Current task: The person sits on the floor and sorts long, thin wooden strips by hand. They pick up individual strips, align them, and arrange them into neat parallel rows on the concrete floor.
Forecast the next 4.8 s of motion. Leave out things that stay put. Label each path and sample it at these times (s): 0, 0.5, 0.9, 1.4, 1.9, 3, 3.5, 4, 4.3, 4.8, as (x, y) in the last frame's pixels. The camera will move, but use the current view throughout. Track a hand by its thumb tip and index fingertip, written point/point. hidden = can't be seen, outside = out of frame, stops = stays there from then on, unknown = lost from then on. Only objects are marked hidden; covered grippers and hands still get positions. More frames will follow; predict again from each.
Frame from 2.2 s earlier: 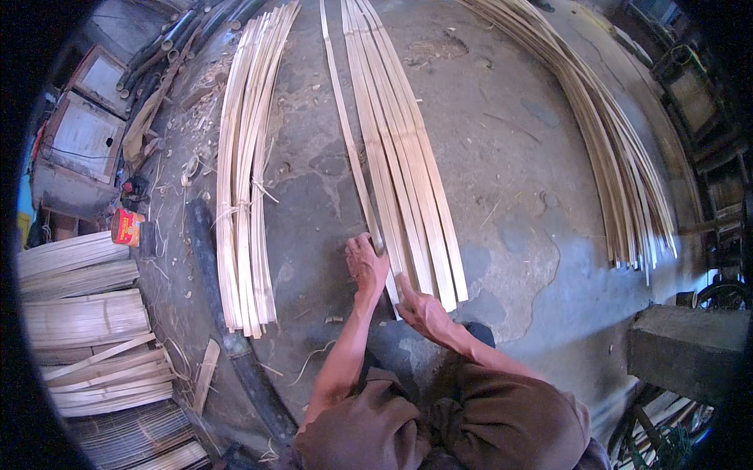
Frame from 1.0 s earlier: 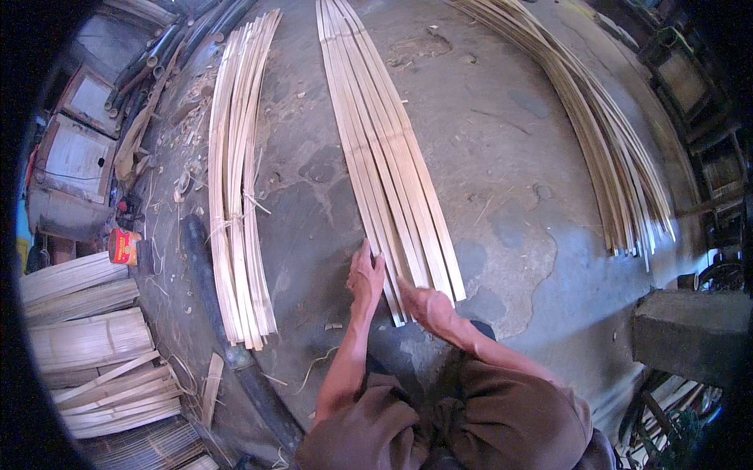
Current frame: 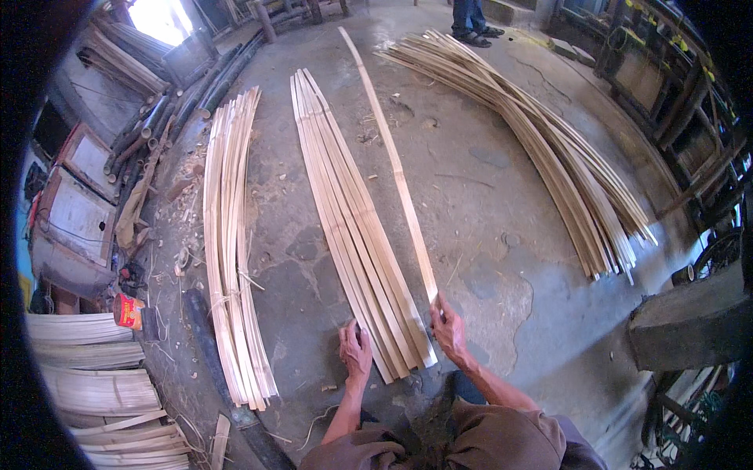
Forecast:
long thin bamboo strip: (398, 174) (409, 188) stops
long thin bamboo strip: (368, 209) (368, 209) (364, 213) (373, 212) (419, 167) (442, 190) stops
long thin bamboo strip: (361, 211) (361, 211) (361, 211) (361, 211) (361, 211) (376, 189) (443, 179) (447, 193) stops
long thin bamboo strip: (354, 214) (354, 214) (354, 214) (354, 214) (354, 214) (354, 214) (354, 214) (354, 214) (352, 222) (431, 156)
right hand: (432, 309)/(438, 295) (427, 314)/(428, 299) (403, 320)/(410, 297) (408, 307)/(415, 304) (491, 268)/(494, 254) (432, 302)/(438, 289) (476, 289)/(483, 274) (408, 312)/(410, 300) (395, 310)/(402, 301) (503, 252)/(508, 239)

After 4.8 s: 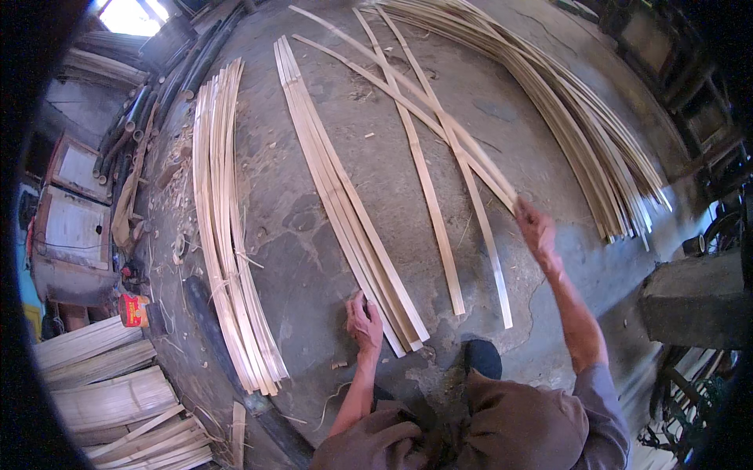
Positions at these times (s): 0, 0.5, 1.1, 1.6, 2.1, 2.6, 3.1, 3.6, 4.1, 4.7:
long thin bamboo strip: (435, 108) (495, 116) (488, 126) stops
long thin bamboo strip: (346, 183) (346, 183) (346, 183) (368, 160) (409, 143) (409, 151) stops
long thin bamboo strip: (338, 187) (338, 187) (338, 187) (338, 187) (338, 187) (338, 187) (374, 149) (456, 140) stops
long thin bamboo strip: (329, 190) (329, 190) (329, 190) (329, 190) (329, 190) (329, 190) (329, 190) (329, 190) (329, 190) (353, 178)
right hand: (516, 211)/(521, 198) (554, 173)/(556, 167) (412, 270)/(417, 269) (431, 272)/(436, 250) (450, 250)/(455, 232) (411, 287)/(413, 273) (451, 256)/(455, 246) (543, 222)/(545, 208) (434, 280)/(432, 267) (422, 280)/(422, 277)

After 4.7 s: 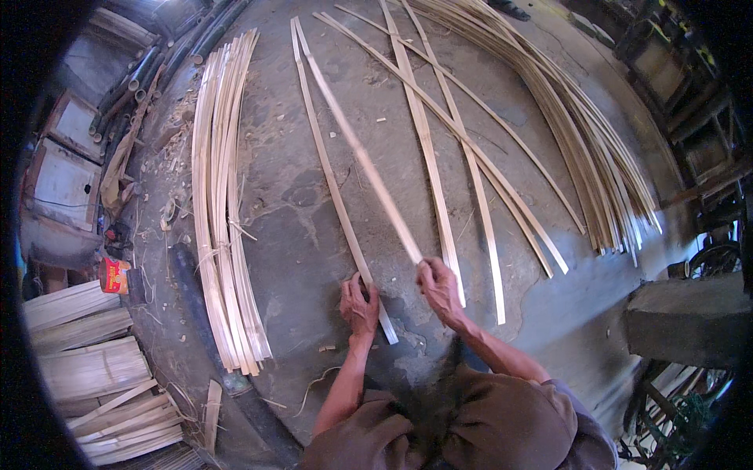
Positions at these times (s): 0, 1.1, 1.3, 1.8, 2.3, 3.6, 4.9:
long thin bamboo strip: (364, 157) (469, 133) stops
long thin bamboo strip: (328, 175) (357, 162) (380, 144) (501, 116) (480, 113) stops
bundle of bamboo strips: (200, 211) (200, 211) (200, 211) (200, 211) (200, 211) (186, 236) (181, 258)
thin bamboo binding tie: (235, 226) (235, 226) (235, 226) (235, 226) (235, 226) (235, 226) (240, 199)
left hand: (372, 285)/(359, 273) (411, 282)/(406, 270) (402, 285)/(399, 275) (374, 329)/(375, 323) (344, 339)/(342, 334) (202, 280)/(212, 292) (267, 272)/(266, 272)
right hand: (419, 268)/(419, 266) (421, 290)/(422, 276) (452, 274)/(457, 258) (564, 202)/(566, 186) (584, 198)/(587, 185) (539, 224)/(537, 212) (511, 240)/(509, 228)

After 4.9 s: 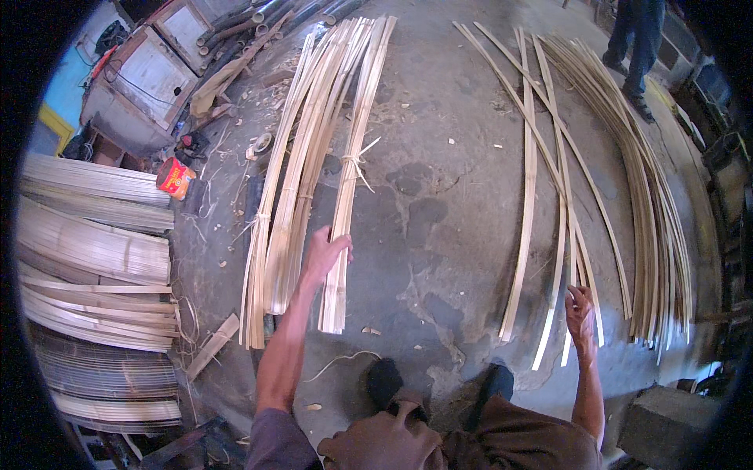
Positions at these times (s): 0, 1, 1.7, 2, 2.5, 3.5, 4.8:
bundle of bamboo strips: (349, 170) (386, 231) (390, 251) (398, 253) (403, 229) (408, 214) (395, 208)
thin bamboo binding tie: (354, 161) (381, 259) (381, 277) (381, 277) (383, 278) (382, 271) (371, 276)
left hand: (348, 239)/(346, 239) (392, 352)/(370, 341) (392, 368)/(381, 354) (397, 365)/(393, 358) (396, 364)/(392, 360) (390, 364)/(386, 360) (384, 361)/(383, 362)
right hand: (570, 298)/(572, 287) (421, 279)/(419, 271) (386, 287)/(392, 278) (391, 293)/(398, 284) (387, 294)/(402, 289) (391, 281)/(395, 276) (377, 270)/(381, 286)

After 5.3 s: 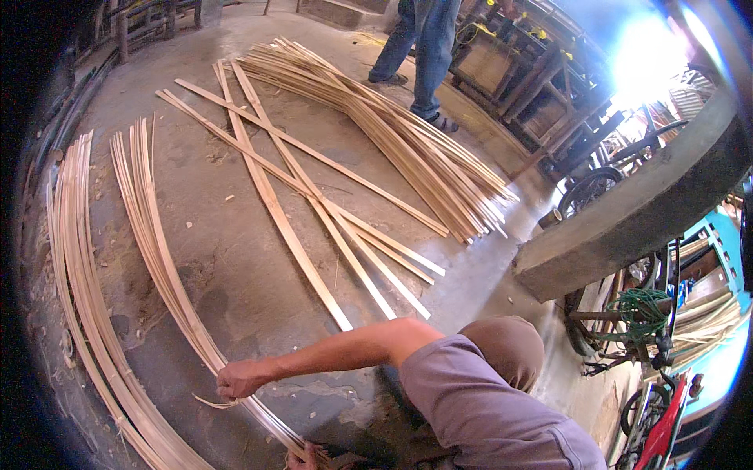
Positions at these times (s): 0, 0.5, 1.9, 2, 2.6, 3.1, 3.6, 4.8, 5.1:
bundle of bamboo strips: (191, 324) (185, 330) (229, 363) (233, 370) (221, 352) (225, 352) (228, 353) (177, 319) (157, 316)
thin bamboo binding tie: (225, 402) (216, 408) (238, 401) (234, 400) (234, 354) (248, 363) (247, 302) hidden hidden
left hand: (304, 444)/(306, 445) (277, 421)/(253, 422) (284, 413)/(282, 420) (290, 418)/(285, 421) (291, 413)/(274, 415) (291, 414)/(270, 410) (267, 401)/(249, 402) (255, 419)/(242, 409) (245, 414)/(240, 404)
right hand: (223, 394)/(232, 394) (222, 412)/(227, 405) (219, 407)/(220, 399) (223, 391)/(223, 382) (241, 346)/(247, 337) (248, 343)/(250, 335) (272, 348)/(269, 345) (208, 386)/(209, 374) (184, 382)/(182, 363)

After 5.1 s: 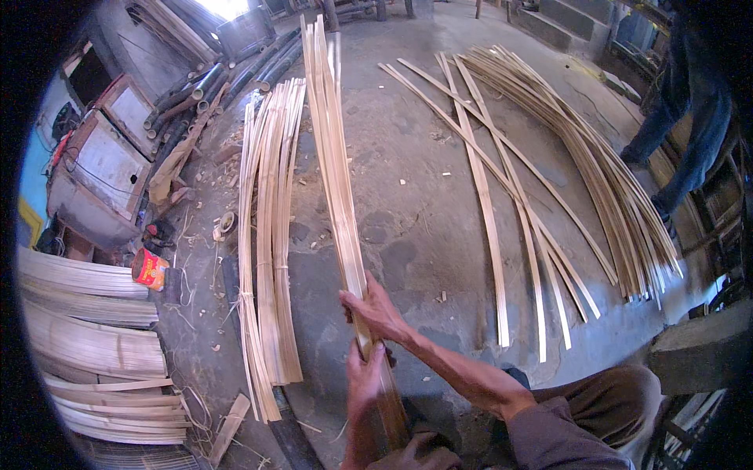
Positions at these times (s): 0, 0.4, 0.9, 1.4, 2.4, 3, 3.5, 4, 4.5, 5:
bundle of bamboo strips: (346, 235) (366, 245) (460, 240) (474, 267) outside (530, 231) (479, 265) (475, 228) (452, 206) (416, 215)
left hand: (373, 345)/(372, 336) (386, 281)/(394, 285) (492, 286)/(498, 296) (455, 237)/(484, 237) unknown
right hand: (340, 293)/(346, 280) (383, 269)/(391, 257) (519, 365)/(524, 358) (550, 461)/(560, 448) unknown

